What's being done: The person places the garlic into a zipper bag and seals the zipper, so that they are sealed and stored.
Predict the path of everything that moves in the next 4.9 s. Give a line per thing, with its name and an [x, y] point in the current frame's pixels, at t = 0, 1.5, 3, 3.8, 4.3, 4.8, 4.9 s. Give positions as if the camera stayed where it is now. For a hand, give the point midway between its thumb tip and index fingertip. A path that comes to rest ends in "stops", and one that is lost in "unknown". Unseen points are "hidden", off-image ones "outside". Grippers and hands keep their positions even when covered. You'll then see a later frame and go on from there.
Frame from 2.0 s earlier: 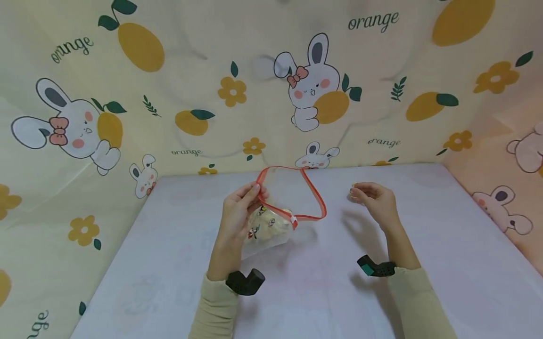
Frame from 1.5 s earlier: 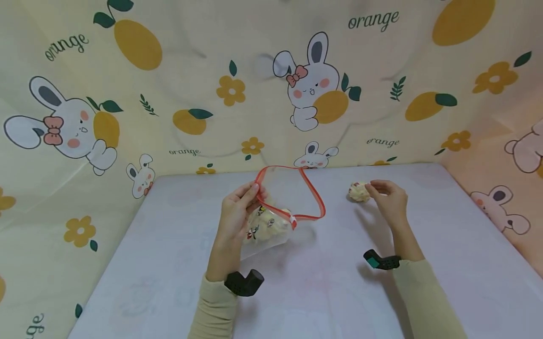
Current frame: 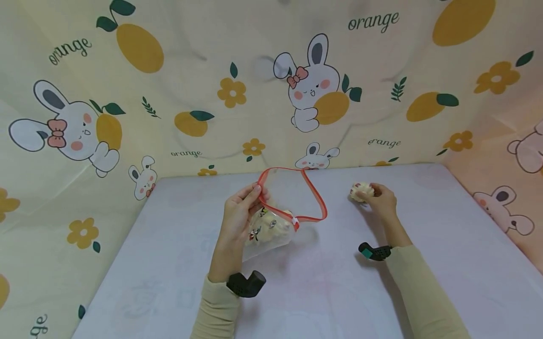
white garlic bulb with purple marks: [361, 192] [358, 187] [346, 181] [340, 180] [335, 184] [329, 188] [327, 189]
right hand: [370, 188] [367, 184] [355, 179] [349, 180] [343, 182] [337, 187] [335, 188]

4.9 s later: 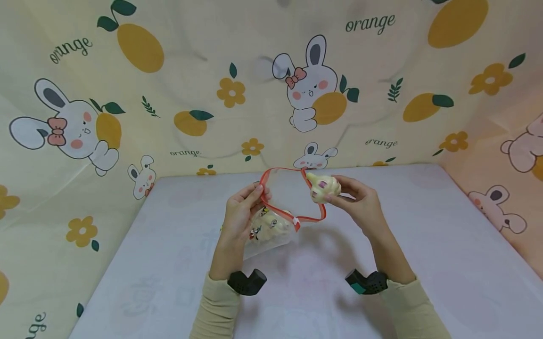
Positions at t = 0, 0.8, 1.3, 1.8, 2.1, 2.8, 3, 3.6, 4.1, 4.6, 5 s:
clear printed zipper bag with red zip: [277, 218] [277, 219] [278, 219] [278, 219] [278, 220] [274, 226] [274, 226] [271, 227] [272, 230] stops
white garlic bulb with purple marks: [325, 187] [313, 196] [302, 211] [304, 212] [305, 213] [311, 226] [311, 226] [312, 229] stops
left hand: [269, 186] [270, 186] [270, 186] [273, 187] [275, 187] [301, 202] [303, 203] [311, 211] [315, 218] [307, 222] [303, 241]
right hand: [333, 187] [323, 195] [316, 199] [320, 197] [323, 195] [337, 206] [338, 211] [332, 250] [327, 268] [325, 270] [323, 264]

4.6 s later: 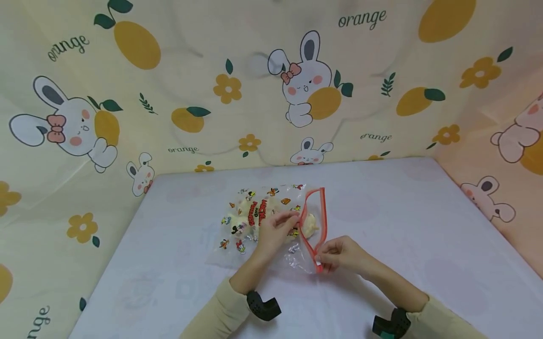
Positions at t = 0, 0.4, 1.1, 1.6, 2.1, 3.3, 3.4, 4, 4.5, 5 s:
clear printed zipper bag with red zip: [267, 224] [267, 225] [264, 219] [259, 214] [254, 210] [249, 206] [249, 207] [249, 207] [257, 205] [266, 203]
white garlic bulb with purple marks: [309, 225] [308, 223] [303, 218] [293, 213] [286, 212] [275, 214] [275, 215] [273, 215] [278, 213] [282, 215]
left hand: [303, 215] [299, 234] [317, 264] [303, 251] [287, 252] [260, 257] [258, 258] [250, 256] [244, 250] [239, 245]
right hand: [321, 261] [319, 255] [313, 246] [300, 244] [287, 252] [257, 255] [255, 256] [262, 246] [279, 237] [287, 237]

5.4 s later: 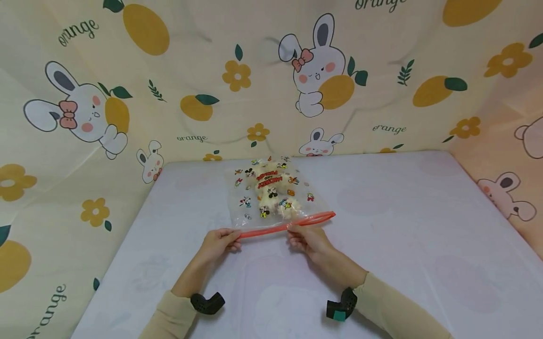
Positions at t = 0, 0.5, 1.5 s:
clear printed zipper bag with red zip: [273, 195] [276, 193] [286, 194]
right hand: [292, 228] [298, 225] [333, 229]

